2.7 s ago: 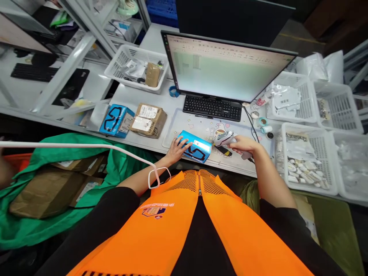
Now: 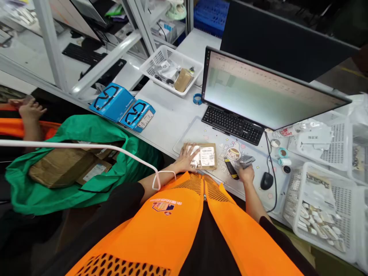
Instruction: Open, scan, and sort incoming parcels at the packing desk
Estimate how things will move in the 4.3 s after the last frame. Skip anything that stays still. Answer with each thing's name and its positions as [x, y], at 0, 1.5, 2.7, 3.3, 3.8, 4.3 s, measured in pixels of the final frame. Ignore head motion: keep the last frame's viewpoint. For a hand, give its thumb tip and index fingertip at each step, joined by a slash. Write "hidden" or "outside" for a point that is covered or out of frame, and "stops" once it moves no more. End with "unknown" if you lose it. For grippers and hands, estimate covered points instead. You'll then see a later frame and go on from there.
small taped cardboard box: [201, 156] [199, 158] [202, 146] [202, 146] [202, 146] [197, 152]
black and yellow utility knife: [231, 168] [231, 168] [226, 164] [225, 157] [225, 163] [219, 166]
left hand: [196, 173]/[199, 149] [191, 159]/[191, 146] [195, 137]/[193, 135] [194, 134]/[192, 137] [194, 133]/[192, 137] [190, 129]/[189, 137]
right hand: [240, 165]/[247, 165] [251, 156]/[258, 156] [228, 170]/[229, 163] [222, 150]/[223, 156] [220, 152]/[222, 157] [216, 154]/[216, 158]

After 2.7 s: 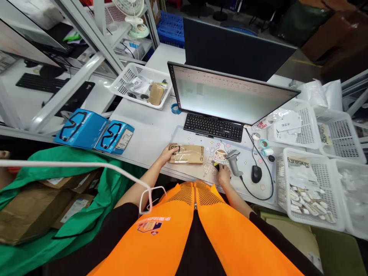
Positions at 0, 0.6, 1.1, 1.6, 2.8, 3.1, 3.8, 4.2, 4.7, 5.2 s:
small taped cardboard box: [187, 155] [188, 155] [188, 155] [184, 161] [170, 152] [172, 147] [181, 162] [181, 165] [182, 162] [181, 165]
black and yellow utility knife: [217, 166] [213, 160] [213, 166] [209, 170] [215, 176] [205, 165] [204, 166] [205, 180] [165, 169] [218, 164]
left hand: [179, 147]/[177, 145] [177, 145]/[177, 147] [178, 143]/[177, 147] [173, 140]/[174, 148] [177, 179]/[174, 180] [169, 148]/[156, 143] [174, 159]/[166, 149] [175, 160]/[167, 149] [173, 174]/[165, 165] [172, 168]/[168, 152]
right hand: [219, 171]/[218, 165] [208, 154]/[210, 160] [206, 156]/[209, 161] [203, 159]/[204, 164] [212, 164]/[214, 167] [202, 154]/[203, 157] [196, 159]/[198, 161] [202, 176]/[203, 178] [171, 169]/[169, 166] [216, 165]/[215, 160]

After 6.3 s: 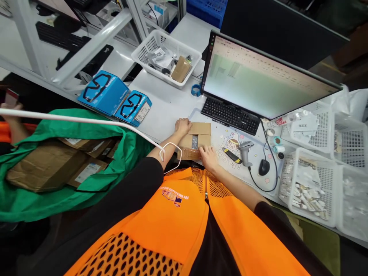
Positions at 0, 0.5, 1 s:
small taped cardboard box: [195, 140] [196, 146] [197, 148]
left hand: [190, 122]/[189, 123] [195, 137]/[199, 136] [185, 149]/[182, 140]
right hand: [203, 157]/[199, 153] [201, 152]/[198, 151] [218, 153]/[220, 149]

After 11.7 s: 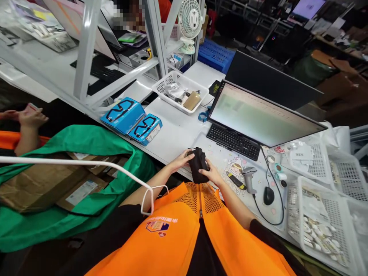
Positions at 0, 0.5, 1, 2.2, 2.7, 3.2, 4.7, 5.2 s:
black zippered case: [199, 166] [195, 155] [200, 157] [190, 151] [196, 160] hidden [178, 149] [178, 149]
grey drawstring pouch: hidden hidden hidden [191, 150] [197, 153] [207, 151] [199, 166] [200, 164]
left hand: [196, 155]/[196, 152] [197, 154]/[192, 145] [200, 166]/[199, 146] [186, 142]/[188, 143] [193, 156]/[190, 151] unknown
right hand: [198, 170]/[201, 156] [203, 158]/[203, 155] [202, 146]/[200, 144] [196, 164]/[191, 162] [195, 157]/[197, 157] [213, 151]/[215, 154] [206, 166]/[207, 164] [204, 164]/[207, 166]

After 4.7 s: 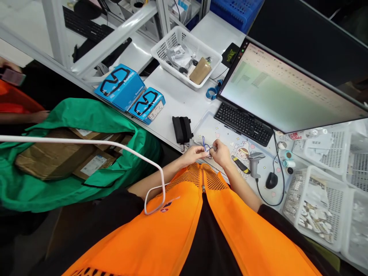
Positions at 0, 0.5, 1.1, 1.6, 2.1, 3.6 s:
left hand: [209, 153]/[206, 154] [204, 148]/[200, 151] [198, 153]/[199, 151] [206, 153]/[205, 148] [202, 150]/[206, 152] [200, 154]/[203, 149]
right hand: [211, 150]/[213, 148] [209, 147]/[213, 150] [215, 150]/[214, 153] [215, 147]/[215, 151] [214, 152]/[212, 148] [206, 151]/[204, 150]

